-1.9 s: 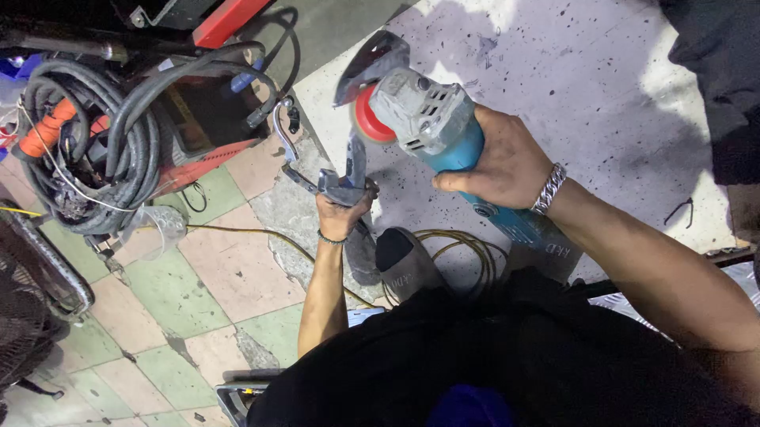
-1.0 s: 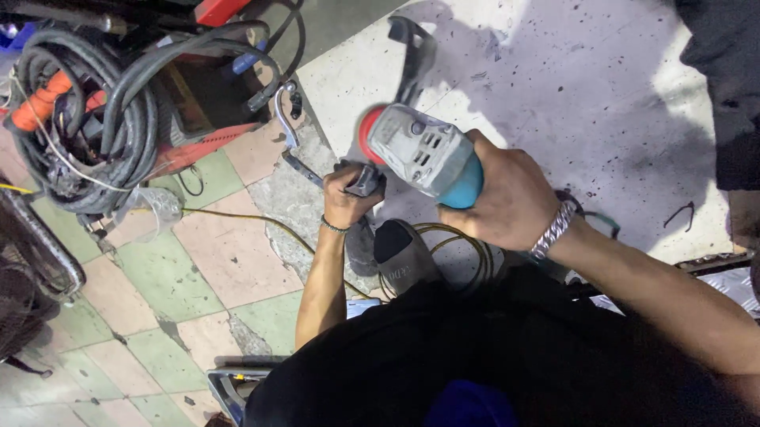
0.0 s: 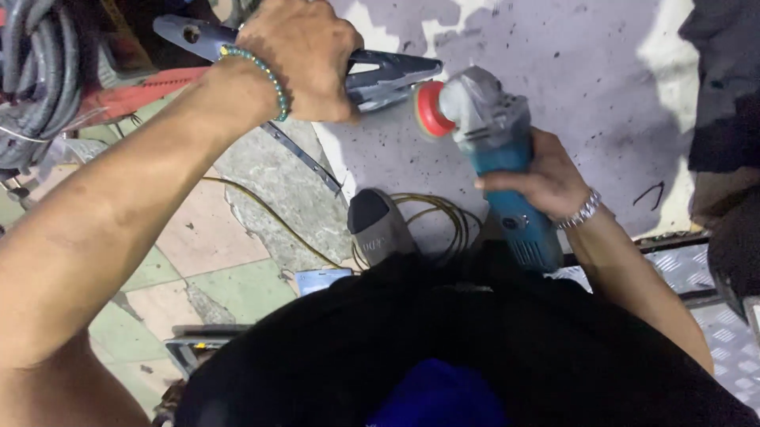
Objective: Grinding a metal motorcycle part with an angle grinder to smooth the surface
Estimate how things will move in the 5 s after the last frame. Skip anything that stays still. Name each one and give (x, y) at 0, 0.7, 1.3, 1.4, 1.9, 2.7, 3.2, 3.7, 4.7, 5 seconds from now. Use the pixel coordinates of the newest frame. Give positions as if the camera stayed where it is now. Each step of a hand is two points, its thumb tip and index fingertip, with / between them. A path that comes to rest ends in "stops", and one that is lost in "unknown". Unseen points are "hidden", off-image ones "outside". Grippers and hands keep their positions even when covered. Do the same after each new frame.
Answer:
teal angle grinder with red disc: (499, 157) (497, 155) (486, 149) (483, 150) (481, 148) (465, 138) (462, 134) stops
metal motorcycle grab rail: (356, 77) (376, 66) (365, 66) (364, 66) (349, 77) (374, 63) (371, 59) (370, 67) (370, 60) (369, 58)
left hand: (355, 121)/(322, 82) (383, 107)/(340, 67) (363, 115)/(317, 78) (362, 111)/(320, 66) (347, 119)/(317, 75) (386, 40)/(326, 81) (380, 31)/(322, 82) (380, 40)/(339, 94) (372, 31)/(337, 85) (372, 21)/(330, 85)
right hand: (477, 183)/(486, 145) (477, 168)/(483, 151) (467, 163)/(470, 144) (464, 168)/(466, 142) (461, 172)/(466, 140) (442, 158)/(456, 128) (437, 154)/(450, 122) stops

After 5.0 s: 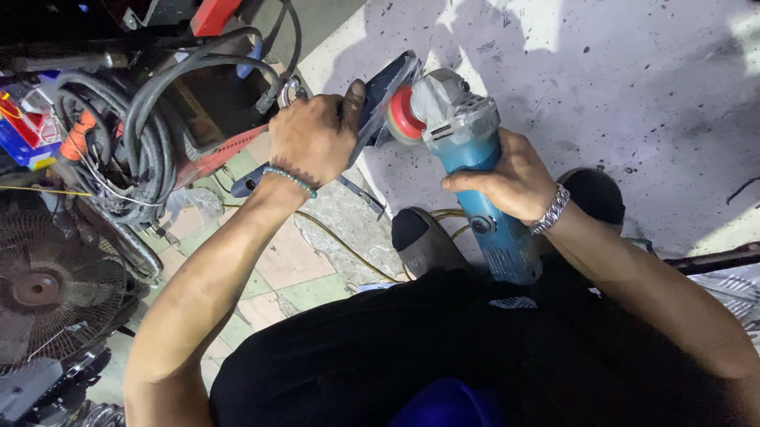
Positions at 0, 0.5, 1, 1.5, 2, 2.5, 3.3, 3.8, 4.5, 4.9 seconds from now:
teal angle grinder with red disc: (468, 159) (468, 155) (468, 145) (537, 154) (541, 164) (545, 172) (551, 153) (514, 151) (490, 153) (493, 151)
metal motorcycle grab rail: (366, 114) (362, 110) (359, 104) (379, 91) (391, 110) (394, 119) (374, 154) (385, 172) stops
left hand: (361, 85)/(337, 142) (350, 79)/(332, 137) (349, 67)/(324, 132) (321, 94)/(329, 111) (336, 140)/(341, 170) (349, 151)/(342, 186) (374, 180)/(358, 208) (400, 151)/(369, 171) (394, 152)/(359, 166) (398, 150)/(351, 180)
right hand: (445, 184)/(458, 156) (444, 179)/(458, 145) (443, 172)/(458, 140) (506, 182)/(539, 138) (509, 195)/(553, 147) (515, 204)/(564, 159) (518, 182)/(577, 130) (497, 186)/(529, 137) (487, 184)/(510, 133) (490, 182)/(515, 134)

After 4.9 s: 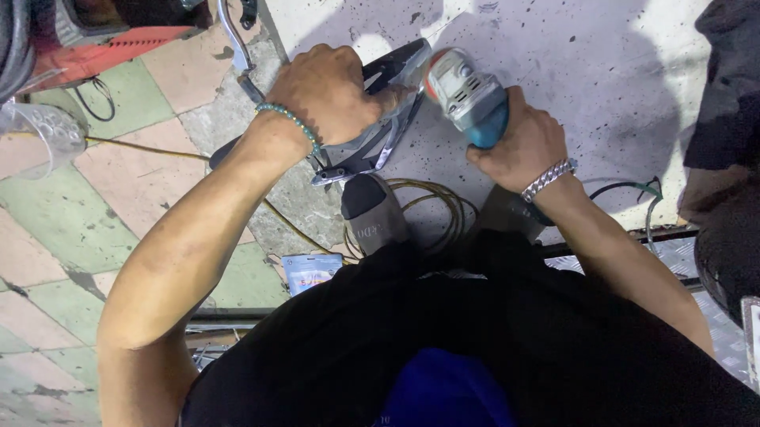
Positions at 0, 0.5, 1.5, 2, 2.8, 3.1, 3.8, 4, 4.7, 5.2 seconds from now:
teal angle grinder with red disc: (482, 119) (480, 120) (521, 121) (530, 120) (500, 145) (505, 147) (508, 148) (510, 145) (508, 138) (509, 134)
metal motorcycle grab rail: (382, 114) (387, 117) (370, 70) (362, 58) (354, 55) (363, 53) (338, 45) (337, 46) stops
left hand: (408, 93)/(341, 120) (407, 97)/(353, 90) (325, 45)/(302, 3) (384, 146)/(366, 135) (385, 151)/(364, 148) (396, 164)/(375, 156) (385, 150)/(376, 127) (383, 151)/(372, 126) (379, 155)/(368, 129) (376, 160)/(367, 138)
right hand: (474, 151)/(505, 105) (473, 153)/(497, 108) (496, 154)/(531, 112) (501, 148)/(543, 108) (484, 178)/(504, 130) (485, 185)/(500, 136) (489, 189)/(501, 137) (491, 184)/(497, 131) (491, 174)/(499, 128) (491, 165)/(497, 123)

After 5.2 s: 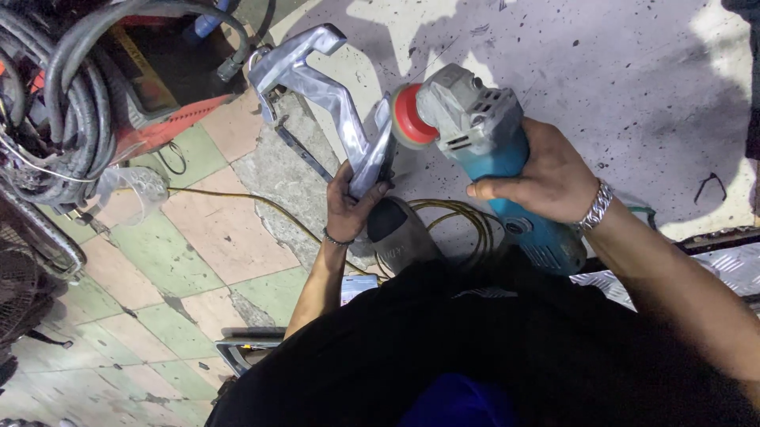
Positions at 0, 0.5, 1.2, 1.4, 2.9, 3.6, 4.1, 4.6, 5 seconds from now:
teal angle grinder with red disc: (490, 152) (489, 153) (507, 151) (514, 145) (456, 179) (457, 177) (473, 176) stops
metal motorcycle grab rail: (330, 95) (343, 103) (327, 105) (328, 119) (296, 86) (295, 89) (308, 94) (299, 102) (299, 101)
left hand: (381, 187)/(371, 167) (393, 193)/(383, 170) (384, 194)/(370, 167) (383, 210)/(370, 177) (345, 130)/(314, 97) (345, 136)/(317, 107) (353, 145)/(336, 133) (343, 141)/(320, 122) (347, 143)/(320, 120)
right hand: (472, 185)/(481, 142) (477, 188)/(480, 150) (485, 184)/(494, 145) (492, 179)/(507, 138) (438, 213)/(461, 162) (440, 213)/(462, 162) (458, 219)/(482, 168) (462, 224)/(478, 170) (458, 224)/(478, 172)

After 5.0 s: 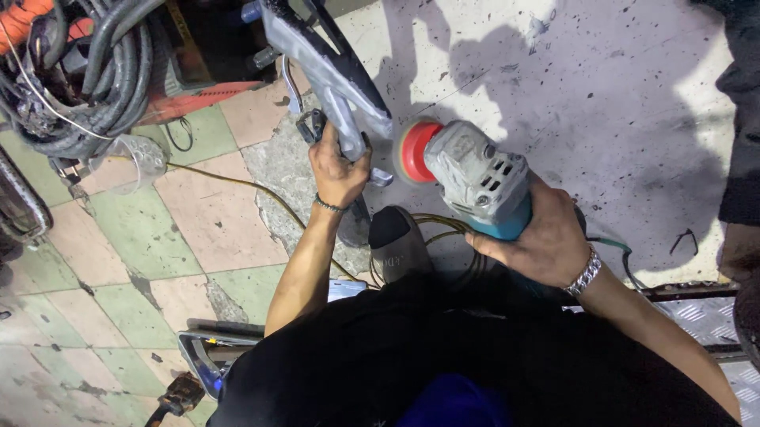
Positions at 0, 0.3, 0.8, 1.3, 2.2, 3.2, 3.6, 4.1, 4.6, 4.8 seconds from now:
teal angle grinder with red disc: (494, 197) (492, 194) (489, 200) (503, 191) (508, 187) (497, 187) (504, 185) (571, 196) (524, 212) (507, 216)
metal motorcycle grab rail: (337, 97) (337, 95) (344, 86) (383, 97) (396, 115) (397, 151) (400, 146) (396, 97) (330, 99) (319, 90)
left hand: (373, 145)/(354, 118) (369, 148)/(352, 119) (365, 139)/(351, 112) (379, 161)/(368, 131) (389, 171)/(379, 143) (392, 154)/(390, 146) (390, 163)/(391, 159) (424, 146)/(401, 116) (417, 148)/(408, 144) (408, 147)/(394, 136)
right hand: (476, 235)/(501, 190) (475, 234)/(502, 189) (465, 233)/(495, 186) (490, 220)/(522, 174) (493, 216)/(524, 172) (486, 222)/(518, 180) (494, 224)/(527, 182) (537, 218)/(574, 183) (501, 252)/(531, 199) (485, 256)/(510, 193)

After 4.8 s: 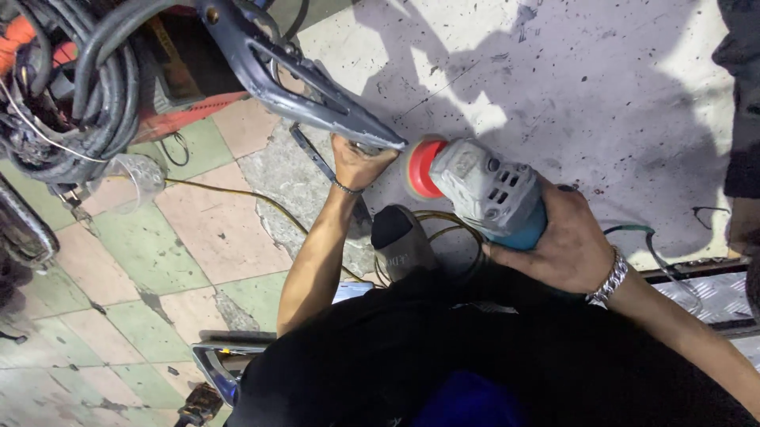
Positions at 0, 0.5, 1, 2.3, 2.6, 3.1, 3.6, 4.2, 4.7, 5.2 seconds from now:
teal angle grinder with red disc: (505, 208) (500, 204) (497, 206) (488, 204) (486, 202) (500, 190) (646, 152) (700, 234) (517, 277) (458, 279)
metal motorcycle grab rail: (306, 95) (297, 103) (304, 107) (312, 112) (316, 116) (319, 122) (353, 96) (403, 138) (409, 145) (396, 143)
left hand: (401, 144)/(386, 135) (401, 148)/(380, 131) (405, 156)/(380, 144) (404, 159)/(391, 151) (402, 170)/(391, 156) (379, 175)/(374, 159) (331, 146)/(335, 134) (365, 165)/(366, 145) (386, 176)/(374, 156) (372, 168)/(371, 140)
right hand: (485, 249)/(506, 184) (484, 246)/(505, 178) (483, 247)/(507, 179) (477, 242)/(497, 182) (476, 243)/(499, 181) (479, 234)/(506, 166) (584, 193)/(639, 142) (659, 232)/(650, 221) (494, 276)/(497, 268) (431, 286)/(453, 276)

